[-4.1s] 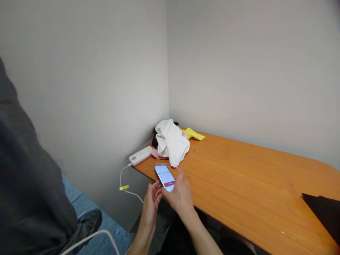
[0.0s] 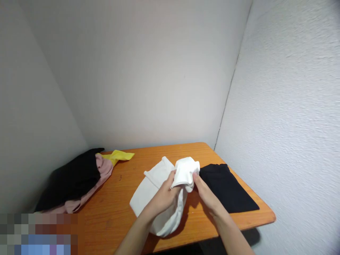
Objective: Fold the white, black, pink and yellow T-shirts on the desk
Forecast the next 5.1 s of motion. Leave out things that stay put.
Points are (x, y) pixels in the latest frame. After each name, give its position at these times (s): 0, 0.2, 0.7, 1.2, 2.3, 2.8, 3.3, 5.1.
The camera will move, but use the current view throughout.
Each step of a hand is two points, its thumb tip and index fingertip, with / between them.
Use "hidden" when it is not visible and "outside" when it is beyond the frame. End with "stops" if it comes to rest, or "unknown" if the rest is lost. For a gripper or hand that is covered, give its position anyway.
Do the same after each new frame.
white T-shirt: (166, 191) (168, 193) (171, 169) (160, 200) (161, 193) (161, 191) (164, 191) (145, 209)
left hand: (179, 183)/(182, 172) (183, 192)/(189, 185) (56, 113)/(65, 107) (119, 152)/(113, 149) (127, 170)/(122, 166) (121, 162)/(117, 166) (150, 171)/(148, 166) unknown
right hand: (195, 174)/(187, 175) (191, 168)/(185, 169) (276, 102)/(270, 113) unknown

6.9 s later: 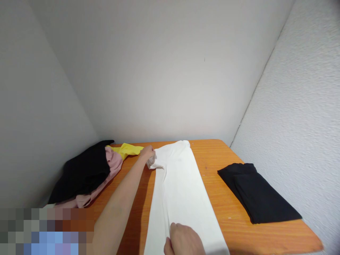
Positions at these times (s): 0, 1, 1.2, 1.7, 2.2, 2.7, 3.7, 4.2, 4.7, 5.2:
white T-shirt: (181, 197) (175, 194) (176, 198) (178, 190) (177, 193) (178, 195) (182, 212) (181, 208) (182, 212) (175, 186)
right hand: (171, 242)/(171, 239) (183, 218)/(188, 197) (168, 178)/(173, 166) (154, 178)/(161, 166) (174, 166)/(173, 171) (174, 160)/(173, 154) (173, 169)/(173, 159) outside/(211, 247) (235, 237)/(226, 232) unknown

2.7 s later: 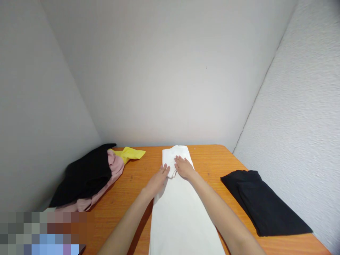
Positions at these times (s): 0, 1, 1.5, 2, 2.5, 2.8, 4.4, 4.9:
white T-shirt: (180, 202) (183, 226) (183, 221) (188, 230) (178, 194) (178, 195) (261, 212) (261, 212)
left hand: (160, 181)/(169, 169) (162, 194)/(165, 181) outside (145, 242)/(151, 232) (162, 169)/(156, 172) (171, 174)/(168, 171) outside unknown
right hand: (176, 165)/(175, 159) (175, 175)/(175, 164) outside (240, 248)/(230, 243) unknown

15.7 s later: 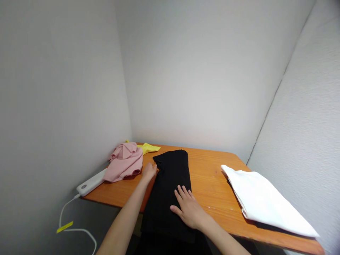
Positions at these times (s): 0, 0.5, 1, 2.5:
black T-shirt with logo: (170, 191) (172, 183) (170, 183) (172, 194)
left hand: (157, 165)/(154, 166) (159, 156)/(155, 155) (165, 151)/(162, 150) (148, 177)/(154, 170)
right hand: (171, 206)/(175, 190) (169, 165)/(172, 158) (164, 164)/(169, 157) (186, 191)/(183, 183)

